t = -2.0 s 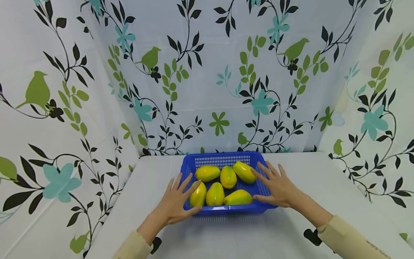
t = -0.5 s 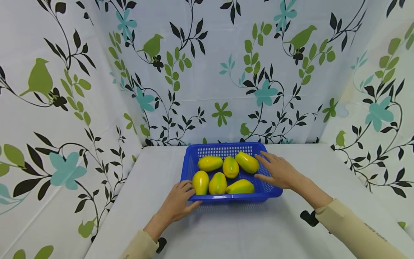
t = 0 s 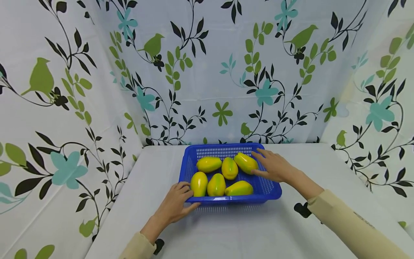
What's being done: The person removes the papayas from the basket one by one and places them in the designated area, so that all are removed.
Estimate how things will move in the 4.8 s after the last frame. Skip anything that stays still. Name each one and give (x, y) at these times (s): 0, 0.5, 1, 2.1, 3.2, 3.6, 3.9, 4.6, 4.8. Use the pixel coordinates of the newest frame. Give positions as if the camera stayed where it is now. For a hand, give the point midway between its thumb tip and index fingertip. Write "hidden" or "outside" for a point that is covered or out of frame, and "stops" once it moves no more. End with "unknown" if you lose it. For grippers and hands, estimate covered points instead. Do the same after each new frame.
yellow papaya: (246, 163) (243, 163) (242, 163) (254, 156) (277, 166) (273, 167) stops
right hand: (249, 162) (238, 160) (237, 165) (248, 154) (271, 164) (263, 156) (247, 162) (233, 188) (233, 188)

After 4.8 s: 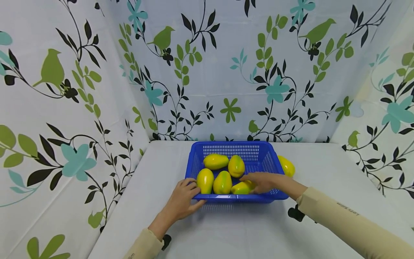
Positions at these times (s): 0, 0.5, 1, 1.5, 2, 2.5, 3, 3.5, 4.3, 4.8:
yellow papaya: (244, 188) (248, 176) (272, 154) (293, 155) (302, 161) (300, 169) stops
right hand: (241, 186) (244, 173) (268, 153) (289, 151) (300, 160) (299, 168) (298, 165) (273, 147) (231, 164) (229, 166)

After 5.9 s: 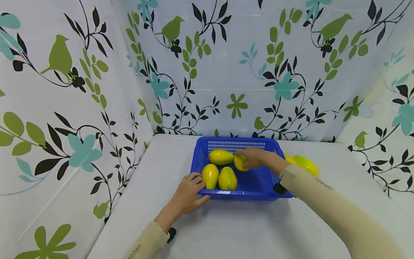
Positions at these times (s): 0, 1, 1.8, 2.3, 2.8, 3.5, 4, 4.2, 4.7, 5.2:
yellow papaya: (242, 161) (320, 154) (329, 173) stops
yellow papaya: (221, 157) (221, 157) (221, 157) (221, 157) (221, 157) (221, 157) (219, 156) (219, 156) (217, 158) (228, 153)
right hand: (235, 161) (310, 151) (319, 171) (320, 165) (284, 149) (228, 152) (217, 155) (216, 156) (214, 157) (224, 151)

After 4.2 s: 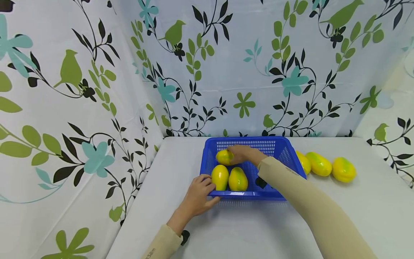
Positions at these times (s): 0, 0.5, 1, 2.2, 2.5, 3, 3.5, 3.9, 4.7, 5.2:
yellow papaya: (227, 157) (225, 158) (235, 153) (319, 167) (323, 181) (319, 186) (320, 190) stops
right hand: (224, 156) (223, 158) (232, 151) (314, 165) (317, 177) (311, 184) (311, 178) (299, 160) (252, 162) (234, 173)

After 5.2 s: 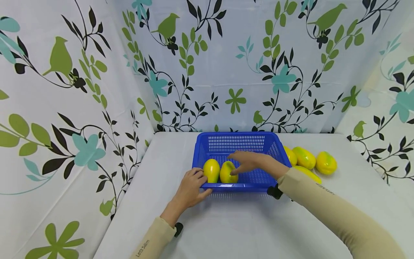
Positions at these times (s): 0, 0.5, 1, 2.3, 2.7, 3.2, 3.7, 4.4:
yellow papaya: (228, 173) (229, 171) (233, 169) (297, 152) (321, 164) (327, 177) (323, 180) (321, 179)
right hand: (226, 167) (222, 172) (225, 170) (288, 152) (310, 163) (317, 174) (312, 175) (304, 165)

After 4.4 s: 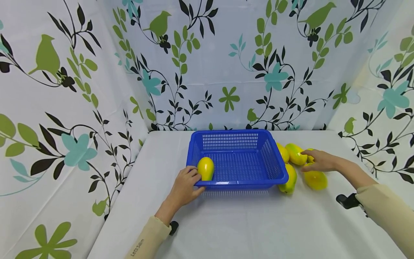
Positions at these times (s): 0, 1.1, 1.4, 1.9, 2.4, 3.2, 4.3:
yellow papaya: (206, 169) (206, 169) (206, 169) (206, 169) (204, 169) (205, 169) (222, 165)
right hand: (296, 162) (245, 152) (236, 156) (214, 161) (200, 166) (199, 170) (214, 165)

